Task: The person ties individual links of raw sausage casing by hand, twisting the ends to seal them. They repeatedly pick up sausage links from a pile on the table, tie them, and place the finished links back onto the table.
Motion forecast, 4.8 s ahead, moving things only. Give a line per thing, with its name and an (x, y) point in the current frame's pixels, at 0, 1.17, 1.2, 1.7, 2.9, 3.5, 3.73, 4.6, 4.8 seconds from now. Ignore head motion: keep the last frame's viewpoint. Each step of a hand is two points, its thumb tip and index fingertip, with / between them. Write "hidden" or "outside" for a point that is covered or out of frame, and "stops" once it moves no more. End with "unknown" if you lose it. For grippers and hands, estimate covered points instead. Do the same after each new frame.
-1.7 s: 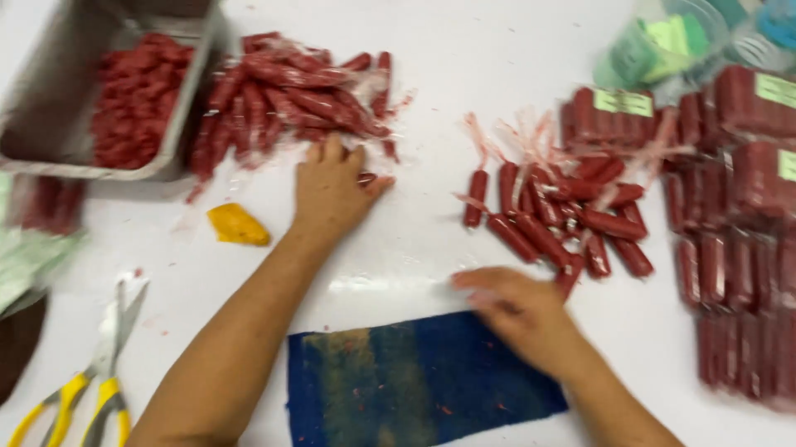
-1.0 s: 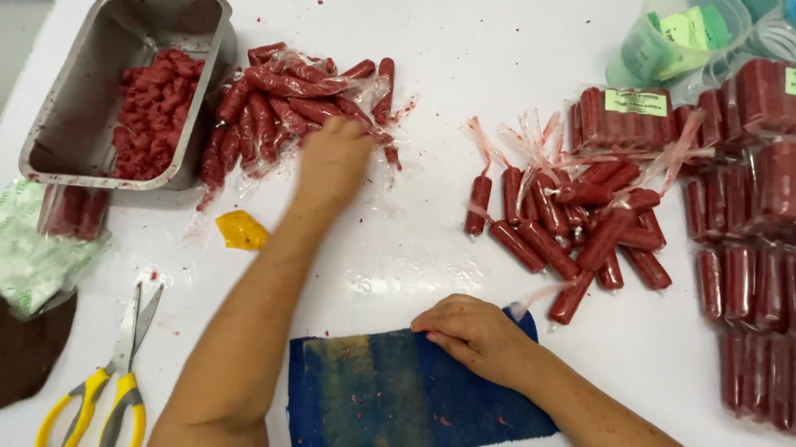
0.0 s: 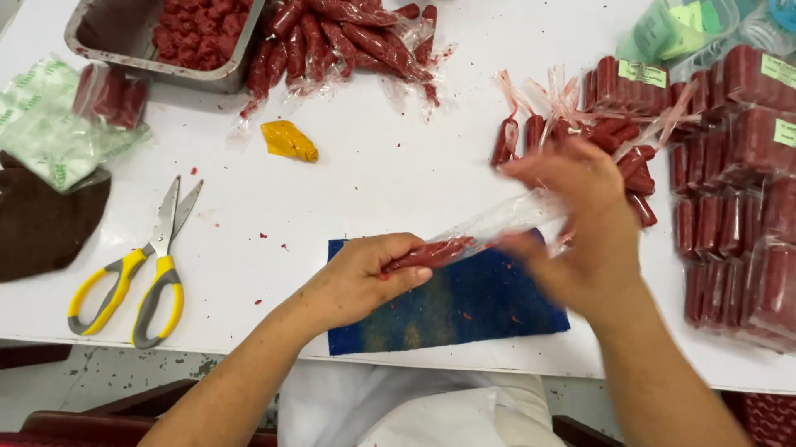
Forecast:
red sausage link in clear casing: (425, 255) (319, 265) (311, 240) (182, 124) (388, 301) (413, 274) (403, 257) (436, 240) (425, 247)
left hand: (427, 271)/(418, 276) (292, 204)/(303, 186) (277, 203)/(292, 188) (119, 62)/(128, 58) (362, 294)/(373, 286) (387, 234)/(389, 234) (418, 283)/(400, 233) (418, 234)/(397, 192) (411, 239)/(420, 229)
right hand: (510, 226)/(520, 158) (273, 170)/(301, 169) (259, 150)/(289, 150) (129, 58)/(99, 55) (396, 294)/(391, 290) (410, 261)/(408, 258) (406, 261)/(396, 253) (409, 241)/(434, 219) (415, 236)/(422, 217)

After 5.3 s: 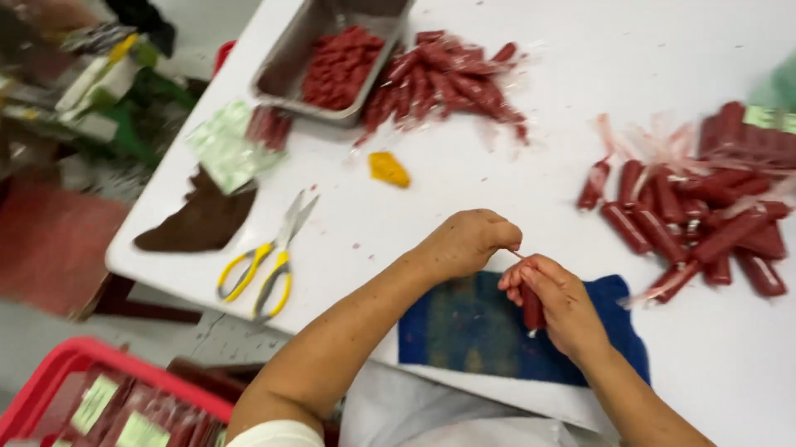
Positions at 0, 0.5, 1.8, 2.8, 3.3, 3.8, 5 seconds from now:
red sausage link in clear casing: (532, 302) (777, 302) stops
red sausage link in clear casing: hidden hidden (498, 276) (510, 337) (472, 333) (462, 318) (325, 218)
left hand: (502, 247)/(515, 241) (476, 102)/(486, 93) (492, 292)/(494, 297) (531, 353)/(507, 354) (503, 292)/(504, 341) (506, 328)/(498, 305) (328, 189)/(329, 186)
right hand: (523, 265)/(508, 279) (612, 290)/(609, 253) (727, 348)/(740, 319) (519, 352)/(524, 311) (505, 338)/(519, 321) (484, 304)/(490, 303) (322, 113)/(291, 110)

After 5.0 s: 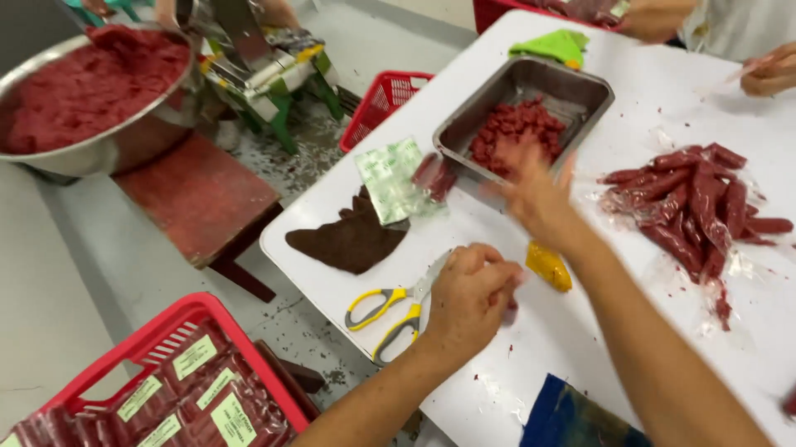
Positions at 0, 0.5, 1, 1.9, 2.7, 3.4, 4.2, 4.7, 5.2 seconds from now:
red sausage link in clear casing: (509, 308) (634, 435) outside outside outside outside outside outside outside
left hand: (522, 281)/(525, 280) (668, 371)/(676, 367) outside/(571, 430) outside outside outside outside outside outside
right hand: (521, 198)/(492, 184) (635, 381)/(614, 376) outside outside outside outside outside outside outside

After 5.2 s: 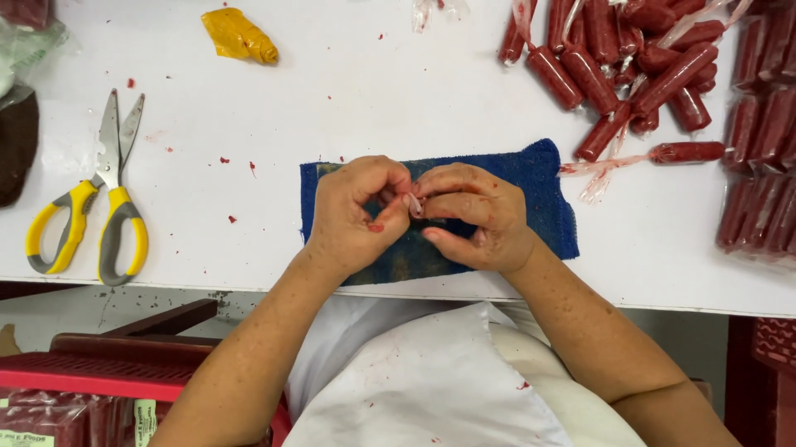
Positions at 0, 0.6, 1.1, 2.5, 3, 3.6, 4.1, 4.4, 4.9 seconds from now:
red sausage link in clear casing: (414, 217) (408, 230) (400, 206) outside hidden hidden hidden hidden hidden
red sausage link in clear casing: hidden hidden hidden hidden outside (399, 121) (322, 182) (288, 198) (242, 221)
left hand: (411, 199)/(406, 204) (414, 232)/(409, 225) (378, 221)/(382, 203) (401, 38)/(398, 10) outside (430, 100)/(418, 128) (362, 185)/(357, 204) (334, 203)/(292, 215) (283, 233)/(263, 213)
right hand: (419, 221)/(421, 214) (407, 210)/(406, 206) (403, 201)/(402, 189) (571, 73)/(562, 77) (502, 167)/(485, 147) (523, 10)/outside (384, 177)/(328, 137) (351, 169)/(336, 186) (280, 149)/(303, 152)

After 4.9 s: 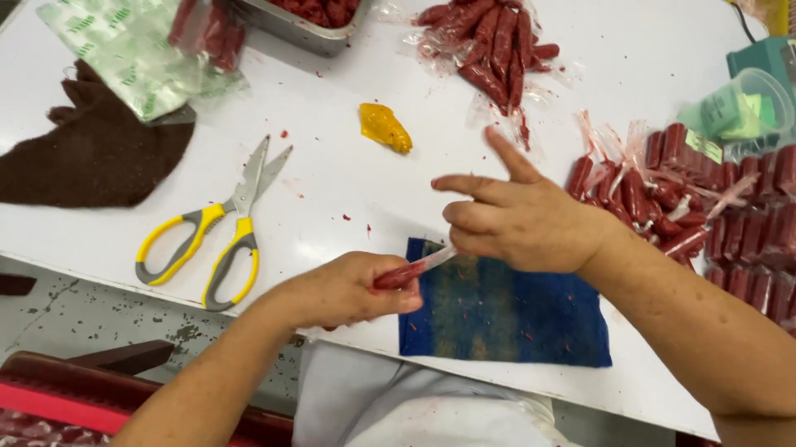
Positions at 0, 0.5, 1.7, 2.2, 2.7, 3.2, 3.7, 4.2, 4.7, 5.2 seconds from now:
red sausage link in clear casing: (391, 278) (326, 243) (466, 291) (449, 321) (462, 254) (485, 312) (472, 296) (502, 319) (648, 140) (648, 140)
red sausage link in clear casing: hidden hidden hidden hidden hidden hidden hidden hidden (523, 27) (517, 226)
left hand: (423, 297)/(402, 274) (355, 204)/(364, 211) (467, 369)/(473, 382) (517, 331)/(510, 323) (516, 289)/(513, 297) (555, 360)/(540, 307) (530, 303)/(510, 260) (533, 265)/(540, 260) (518, 60)/(531, 51) (539, 226)/(527, 229)
right hand: (458, 232)/(465, 236) outside (516, 350)/(504, 357) (540, 299)/(533, 299) (523, 280)/(518, 282) (549, 313)/(548, 335) (520, 303)/(538, 277) (542, 282)/(524, 291) (645, 253)/(643, 219) (658, 164)/(625, 131)

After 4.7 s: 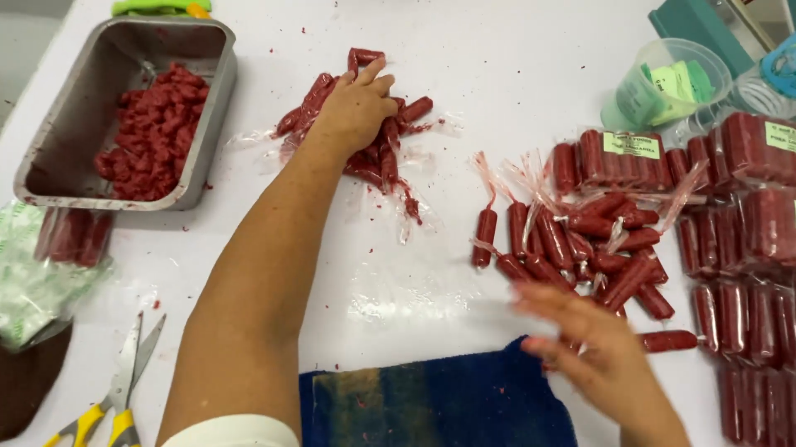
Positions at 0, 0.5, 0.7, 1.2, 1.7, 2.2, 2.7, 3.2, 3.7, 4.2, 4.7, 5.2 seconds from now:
red sausage link in clear casing: (371, 106) (358, 357) (345, 410) (287, 415) (256, 398) (44, 387) (348, 399) outside outside outside (429, 413) (495, 351)
left hand: (380, 136)/(391, 121) (388, 346)/(387, 346) (369, 408)/(352, 425) (324, 417)/(296, 421) outside/(287, 352) (76, 350)/(98, 335) outside/(238, 426) outside (393, 440)/outside outside/(416, 442) (433, 421)/(425, 405) (438, 230)/(445, 222)
right hand: (531, 335)/(518, 294) (468, 260)/(438, 221) (403, 401)/(362, 346) (336, 385)/(327, 393) (296, 379)/(295, 384) (113, 220)/(26, 220) (348, 373)/(350, 384) outside outside outside (419, 416)/(438, 376) (462, 314)/(461, 313)

